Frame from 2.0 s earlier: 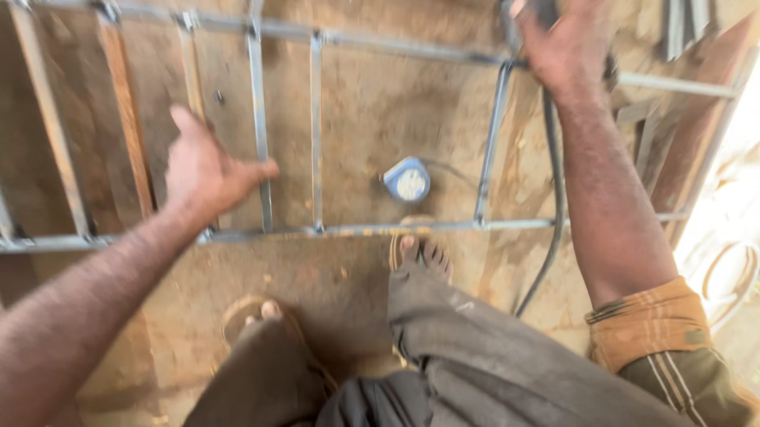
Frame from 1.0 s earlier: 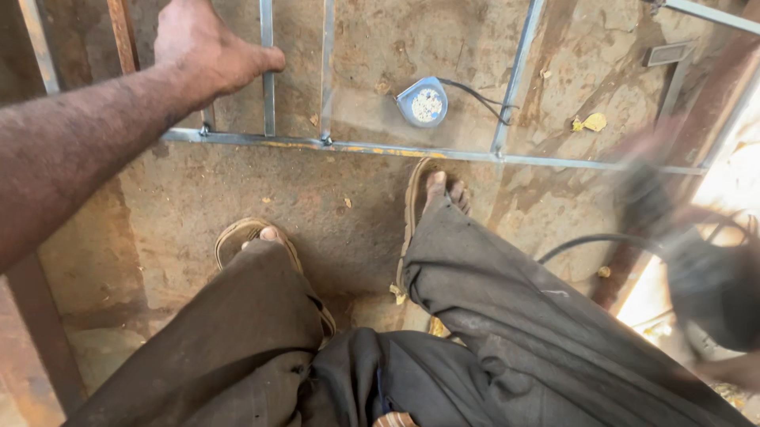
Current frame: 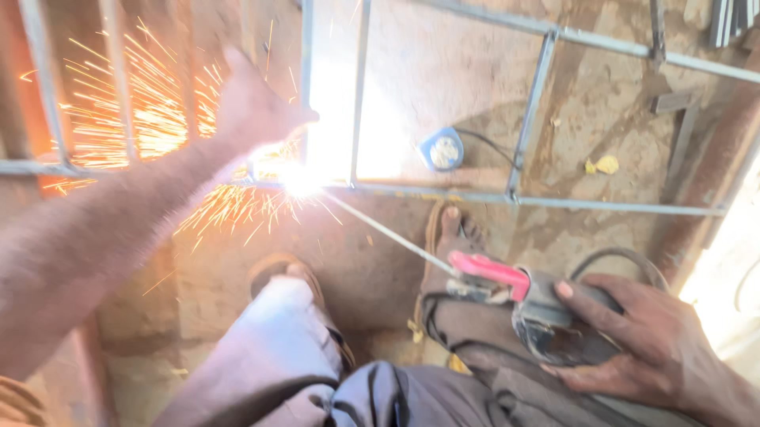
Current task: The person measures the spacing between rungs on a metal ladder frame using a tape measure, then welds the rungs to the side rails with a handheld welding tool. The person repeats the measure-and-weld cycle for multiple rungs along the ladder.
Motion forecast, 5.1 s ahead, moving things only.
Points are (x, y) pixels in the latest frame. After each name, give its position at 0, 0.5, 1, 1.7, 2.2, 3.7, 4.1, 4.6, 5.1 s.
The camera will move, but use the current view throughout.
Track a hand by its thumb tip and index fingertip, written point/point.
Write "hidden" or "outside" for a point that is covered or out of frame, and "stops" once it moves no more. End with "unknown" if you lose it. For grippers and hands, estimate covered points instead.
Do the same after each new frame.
welding electrode holder: (540, 304) (529, 298) (526, 300) hidden hidden hidden (748, 38) stops
blue tape measure: (442, 151) (442, 151) (442, 151) (442, 151) (442, 151) (442, 151) (440, 146) (511, 141) (581, 193)
short square metal bar: hidden outside outside outside outside outside (430, 78) (441, 67) (450, 92)
left hand: (314, 115)/(237, 56) (315, 121)/(245, 72) (319, 120)/(240, 62) (310, 128)/(230, 67) (312, 122)/(231, 46) (440, 40)/(430, 25) (439, 101)/(425, 74) (460, 104)/(453, 91) (475, 127)/(458, 137)
right hand: (568, 369)/(565, 288) (563, 369)/(557, 286) (563, 377)/(550, 285) (562, 324)/(582, 279) (522, 231)/(530, 223) (636, 56)/(656, 19) (446, 168)/(434, 131) (519, 135)/(484, 122) (570, 209)/(552, 178)

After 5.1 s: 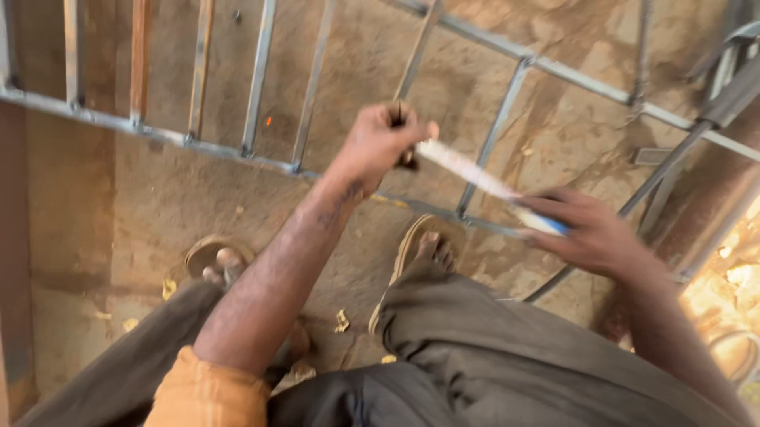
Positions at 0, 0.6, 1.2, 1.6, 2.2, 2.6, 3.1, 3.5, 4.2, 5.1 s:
blue tape measure: (540, 219) (553, 197) (596, 157) (594, 162) (579, 170) (576, 174) (568, 173) (566, 178) (570, 186) (565, 166)
short square metal bar: (406, 83) (389, 91) (392, 99) (392, 97) (285, 64) (399, 61) (386, 78) (389, 77) outside outside
left hand: (431, 128)/(413, 135) (401, 112)/(380, 100) (403, 124)/(388, 129) (414, 119)/(393, 108) (399, 97)/(393, 81) (390, 121)/(381, 106) (393, 126)/(376, 136) (400, 135)/(378, 110) outside outside
right hand: (527, 234)/(515, 198) (548, 193)/(553, 168) (591, 146)/(601, 121) (588, 149)/(599, 124) (572, 160)/(584, 136) (578, 162)/(587, 140) (564, 162)/(576, 138) (563, 167)/(575, 142) (574, 176)/(586, 154) (567, 157)/(577, 135)

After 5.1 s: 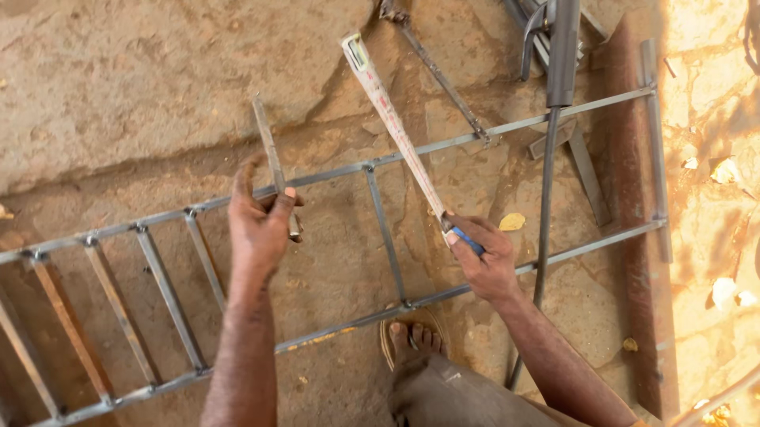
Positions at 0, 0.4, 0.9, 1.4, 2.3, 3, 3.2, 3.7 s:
blue tape measure: (463, 240) (455, 237) (457, 239) (457, 239) (456, 236) (493, 185) (463, 184) (410, 186)
short square metal bar: (275, 166) (303, 235) (311, 244) (303, 246) (304, 248) (304, 246) (305, 246) (311, 252)
left hand: (287, 190)/(261, 159) (326, 273)/(319, 268) (331, 271)/(315, 279) (328, 279)/(315, 284) stops
right hand: (453, 239)/(450, 219) (447, 237)/(445, 216) (447, 236)/(446, 214) (447, 235)/(446, 214) (446, 233)/(445, 212) (476, 194)/(459, 186) (445, 189)/(432, 187) (397, 192)/(381, 189)

